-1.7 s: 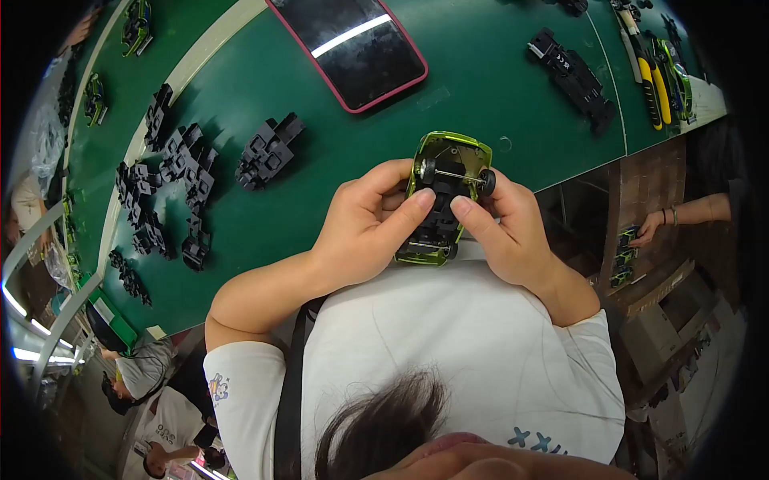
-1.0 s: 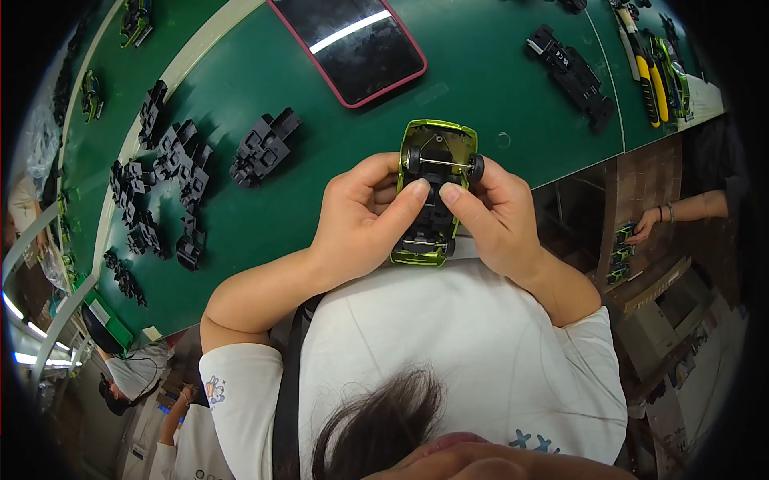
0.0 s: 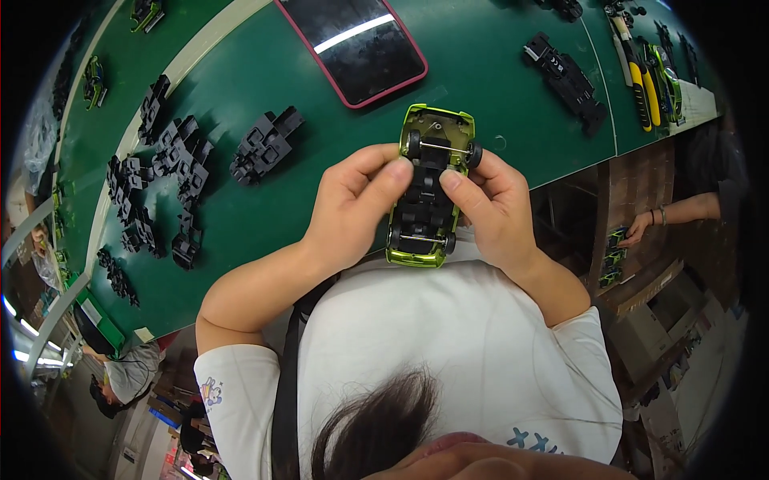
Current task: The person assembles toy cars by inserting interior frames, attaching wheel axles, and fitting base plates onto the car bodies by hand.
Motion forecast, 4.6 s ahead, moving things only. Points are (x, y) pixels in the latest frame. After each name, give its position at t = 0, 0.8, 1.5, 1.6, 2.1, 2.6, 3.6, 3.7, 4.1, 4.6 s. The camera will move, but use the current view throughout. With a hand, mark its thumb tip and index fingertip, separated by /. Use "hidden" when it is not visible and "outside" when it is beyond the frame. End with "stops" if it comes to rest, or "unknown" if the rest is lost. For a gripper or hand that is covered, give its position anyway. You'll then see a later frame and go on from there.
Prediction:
green toy car body: (429, 186) (443, 147) (437, 147) (438, 145) (443, 148) (443, 148) (431, 143) (432, 143) (435, 139) (451, 141)
wheel axle: (443, 149) (489, 121) (481, 126) (482, 126) (525, 50) (471, 21) stops
wheel axle: (422, 238) (408, 183) (401, 162) (401, 160) (393, 104) (442, 21) stops
black interior frame: (425, 199) (435, 151) (433, 147) (434, 147) (446, 155) (446, 155) (595, 40) (637, 28) hidden hidden
left hand: (406, 171)/(418, 151) (440, 228)/(399, 119) (411, 181)/(398, 116) (411, 180)/(397, 117) (406, 128)/(391, 33) (406, 78)/outside (388, 182)/(378, 115) (386, 183)/(377, 114) (397, 178)/(380, 110) (414, 189)/(397, 136)
right hand: (443, 174)/(433, 167) (470, 149)/(455, 139) (516, 165)/(522, 110) (506, 162)/(506, 102) (511, 80)/(514, 0) (507, 98)/(506, 42) (590, 80)/(608, 62) (621, 66)/(636, 59) (590, 22)/(610, 14) (309, 134)/(264, 116)

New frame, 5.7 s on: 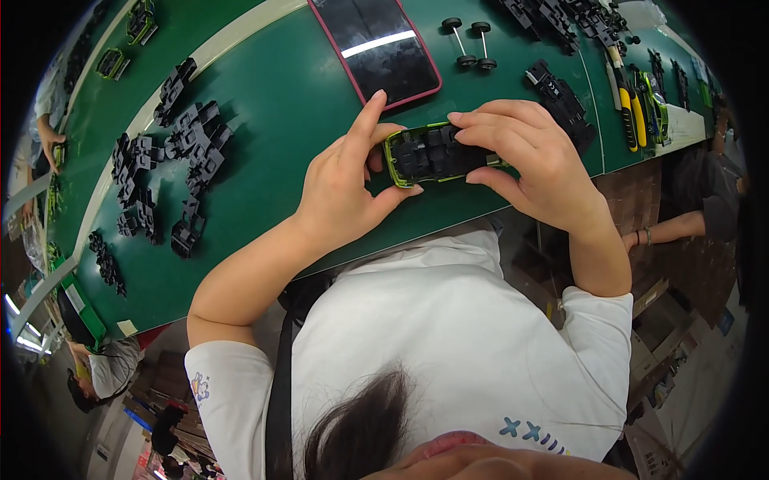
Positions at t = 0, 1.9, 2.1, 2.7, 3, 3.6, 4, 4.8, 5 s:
wheel axle: (459, 43) (459, 43) (459, 43) (459, 43) (459, 43) (459, 43) (459, 43) (414, 146) (407, 147)
black interior frame: (437, 154) (434, 148) (434, 147) (424, 144) (424, 147) (422, 147) (426, 143) (431, 147) (432, 144)
left hand: (406, 190)/(383, 92) (402, 182)/(423, 149) (397, 180)/(419, 148) (391, 176)/(389, 101) (387, 174)/(388, 104) (392, 181)/(388, 109) stops
right hand: (480, 176)/(469, 141) (472, 182)/(455, 144) (554, 108)/(558, 84) (474, 183)/(489, 165) (463, 177)/(478, 162) (497, 153)/(512, 142) (491, 70)/(480, 20) (437, 167)/(428, 91) (470, 81)/(461, 4)

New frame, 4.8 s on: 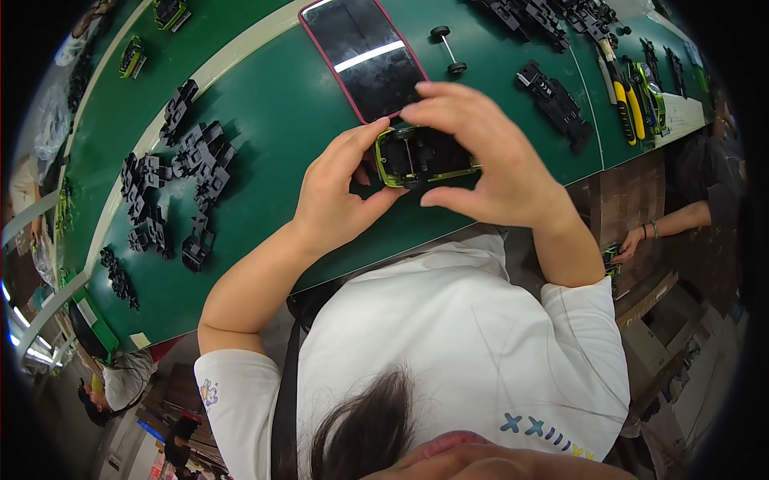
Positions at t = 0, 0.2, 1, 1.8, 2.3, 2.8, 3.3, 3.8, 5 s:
wheel axle: (448, 50) (448, 50) (479, 145) (479, 143) hidden hidden hidden hidden hidden
black base plate: (554, 104) (554, 104) (554, 104) (551, 100) (444, 156) (442, 154) (440, 154) (439, 153) (433, 154)
left hand: (396, 185)/(388, 120) (394, 185)/(385, 118) (391, 183)/(385, 117) (395, 182)/(387, 117) (391, 183)/(385, 117) (396, 185)/(387, 120) (394, 185)/(386, 119) (396, 190)/(387, 120) (409, 159)/(389, 128)
right hand: (433, 174)/(417, 102) (459, 87)/(442, 12) (484, 178)/(475, 111) (548, 131)/(566, 84) (473, 174)/(454, 127) (469, 176)/(453, 135) (468, 179)/(455, 139) (483, 177)/(481, 117) (481, 181)/(482, 128)

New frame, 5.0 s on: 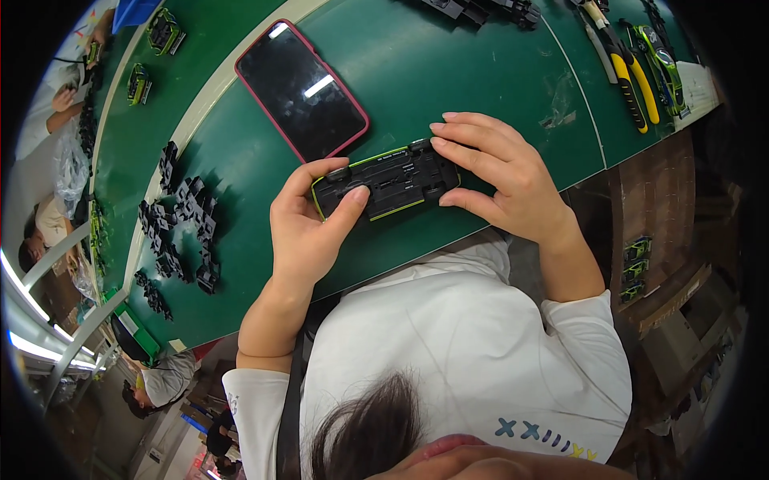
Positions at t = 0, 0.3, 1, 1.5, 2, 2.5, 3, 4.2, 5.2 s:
green toy car body: (384, 182) (384, 184) (410, 224) (391, 216) (352, 191) (361, 199) (342, 182) (389, 183) hidden
black base plate: (387, 182) (386, 184) (408, 229) (386, 222) (347, 198) (355, 207) (336, 190) (398, 194) hidden
left hand: (362, 191)/(343, 160) (365, 194)/(345, 167) (392, 242)/(388, 181) (391, 225)/(390, 185) (348, 197)/(344, 166) (361, 209)/(355, 168) (337, 190)/(331, 159) (409, 256)/(365, 188) (472, 228)/(489, 192)
right hand: (448, 202)/(437, 145) (449, 198)/(438, 146) (417, 215)/(431, 132) (505, 274)/(443, 137) (556, 350)/(439, 221) (523, 290)/(426, 131) (451, 228)/(441, 186) (407, 231)/(422, 187) unknown

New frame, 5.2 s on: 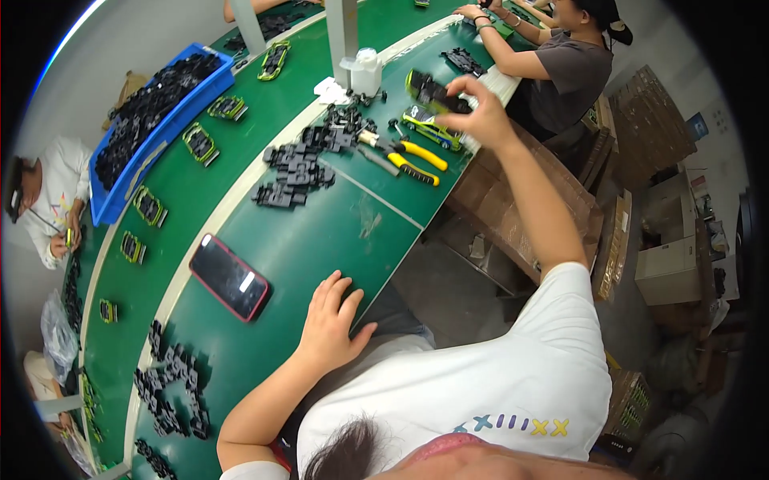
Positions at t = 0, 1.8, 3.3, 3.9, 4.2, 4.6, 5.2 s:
green toy car body: (435, 95) (411, 40) stops
left hand: (364, 323)/(356, 293) (369, 323)/(351, 289) (336, 334)/(332, 321) outside outside outside outside/(269, 476)
right hand: (435, 119)/(447, 96) (404, 36)/(406, 18) (278, 226)/(278, 198) (290, 207)/(311, 161) (292, 203)/(316, 159) (294, 198)/(316, 161) (405, 128)/(421, 111)

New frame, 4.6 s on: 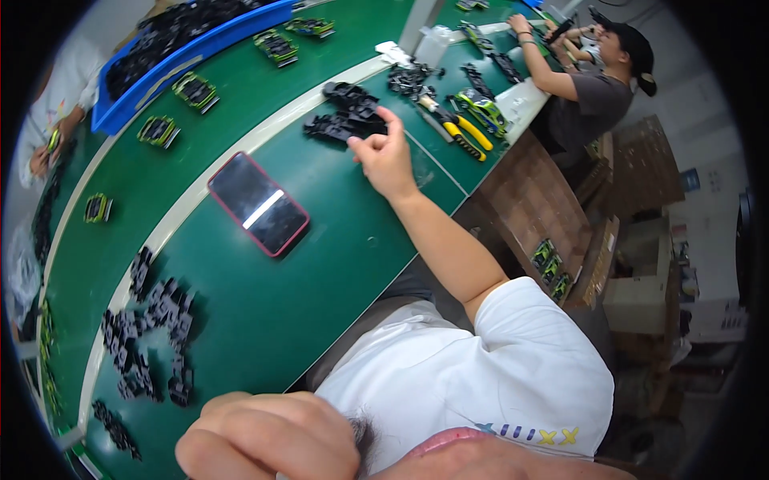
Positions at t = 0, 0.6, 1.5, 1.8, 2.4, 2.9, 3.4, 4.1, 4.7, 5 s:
assembled green toy car: (482, 114) (476, 110) (354, 178) (292, 187) (294, 193) (267, 179) (302, 197) (278, 186) (266, 177) (265, 176)
left hand: outside (358, 461)/(384, 437) (330, 192)/(329, 168) (302, 181)/(295, 153) (304, 185)/(296, 162) (265, 166)/(278, 150) (314, 192)/(312, 165) (291, 192)/(269, 166) (279, 190)/(261, 163) (280, 183)/(257, 160)
right hand: (352, 140)/(378, 112) (467, 109)/(484, 99) (410, 174)/(334, 164) (363, 166)/(345, 147) (422, 180)/(341, 122) (453, 204)/(349, 160) (440, 197)/(345, 117) (264, 226)/(297, 135) (258, 212)/(295, 146) (255, 214)/(294, 147)

